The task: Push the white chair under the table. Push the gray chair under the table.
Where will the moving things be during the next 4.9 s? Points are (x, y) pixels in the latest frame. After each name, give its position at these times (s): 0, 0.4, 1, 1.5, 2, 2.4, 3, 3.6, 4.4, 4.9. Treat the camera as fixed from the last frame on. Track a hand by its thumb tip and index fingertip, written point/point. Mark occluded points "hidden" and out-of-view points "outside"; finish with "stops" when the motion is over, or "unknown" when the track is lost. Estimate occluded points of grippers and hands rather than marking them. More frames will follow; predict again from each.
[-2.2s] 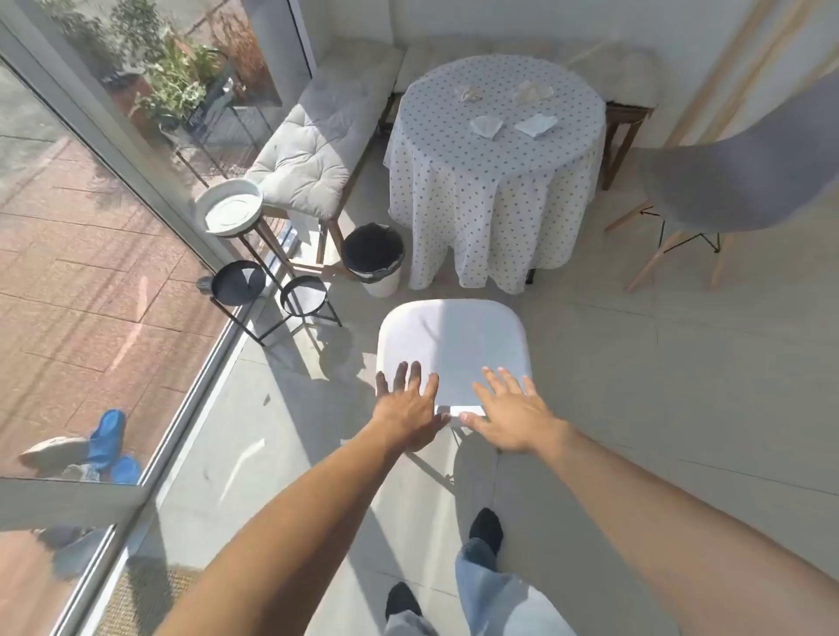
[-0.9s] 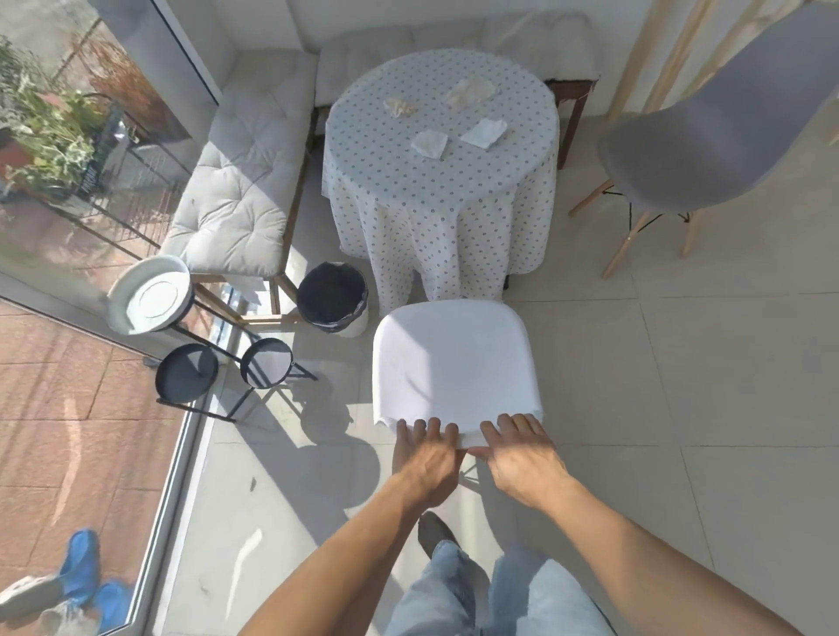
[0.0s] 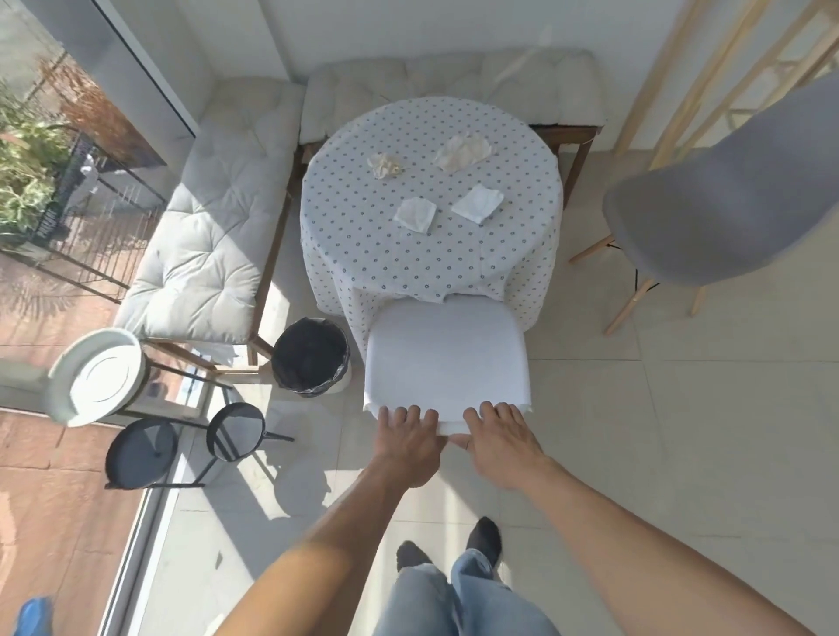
white chair: (447, 367) (444, 343) (435, 377) stops
gray chair: (721, 203) (721, 203) (721, 203) (721, 203) (721, 203) (721, 203) (721, 203) (721, 203) (718, 203) (691, 206)
left hand: (439, 435)/(425, 424) (432, 387)/(422, 380) (461, 338)/(465, 311) (673, 266)/(653, 230) (832, 186)/(791, 158) (834, 105)/(789, 92) (826, 62)/(772, 64) outside/(824, 123) outside outside
right hand: (456, 431)/(475, 422) (451, 382)/(469, 377) (482, 341)/(502, 322) (705, 265)/(723, 257) outside outside outside outside outside outside/(827, 104)

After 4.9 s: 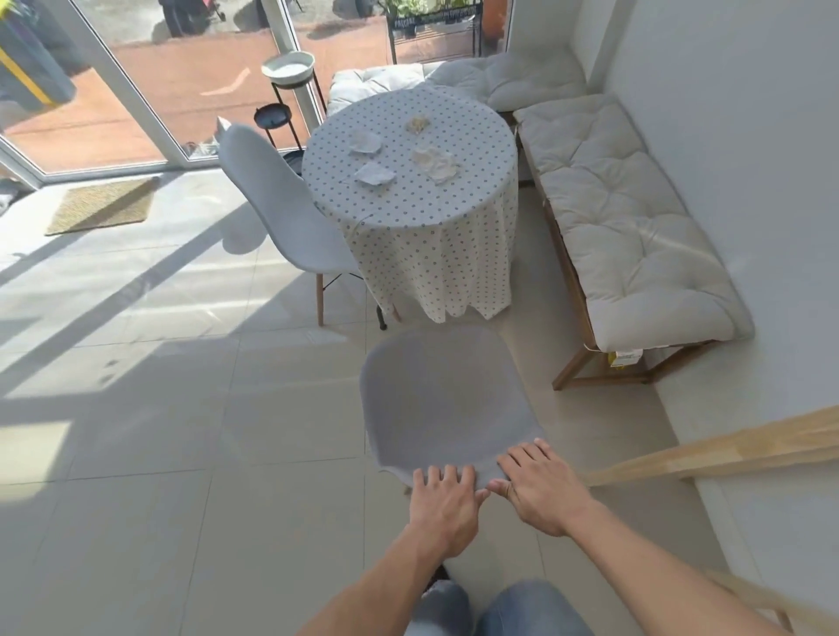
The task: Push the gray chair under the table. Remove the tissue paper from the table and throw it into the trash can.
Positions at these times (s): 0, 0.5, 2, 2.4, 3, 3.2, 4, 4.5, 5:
gray chair: (448, 407) (442, 346) (450, 313) stops
white rectangular tissue: (374, 173) (374, 173) (374, 173) (374, 173) (374, 173) (374, 173) (382, 175) (367, 117) (358, 138)
white square tissue: (364, 142) (364, 142) (364, 142) (364, 142) (364, 142) (364, 142) (364, 142) (375, 144) (369, 159)
long stained tissue: (435, 164) (435, 164) (435, 164) (435, 164) (435, 164) (435, 164) (428, 160) (426, 164) (415, 130)
left hand: (481, 487)/(462, 477) (460, 383)/(442, 377) (401, 198)/(387, 193) (328, 158)/(321, 148) (332, 145)/(332, 134) (349, 149)/(350, 137) (367, 175)/(376, 179) (357, 133)/(364, 131) (353, 148)/(360, 150)
right hand: (491, 480)/(505, 467) (467, 376)/(484, 376) (441, 206)/(454, 203) (389, 149)/(408, 144) (383, 127)/(403, 123) (388, 129)/(405, 124) (432, 170)/(427, 152) (434, 164)/(429, 165) (421, 120)/(418, 119)

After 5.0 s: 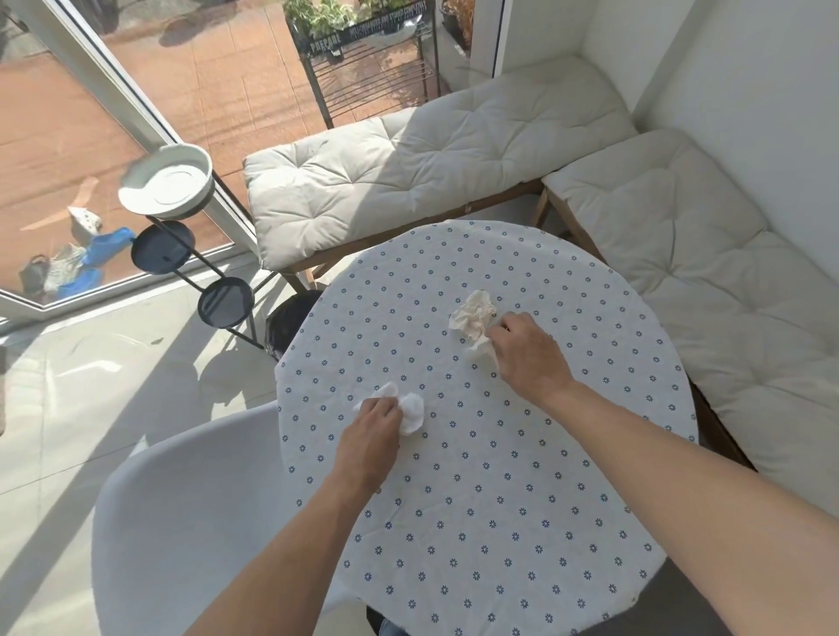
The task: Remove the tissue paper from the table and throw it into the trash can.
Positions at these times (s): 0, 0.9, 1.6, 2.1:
white rectangular tissue: (384, 396) (311, 358) (226, 286) (284, 314)
white square tissue: (408, 412) (321, 363) (245, 303) (295, 323)
long stained tissue: (484, 348) (423, 334) (294, 307) (311, 338)
crumpled brownish tissue: (473, 315) (417, 329) (282, 297) (305, 327)
left hand: (384, 428)/(394, 417) (282, 381)/(302, 367) (214, 299)/(226, 301) (269, 320)/(278, 320)
right hand: (506, 346)/(496, 341) (431, 336)/(418, 323) (284, 296)/(273, 288) (301, 335)/(297, 326)

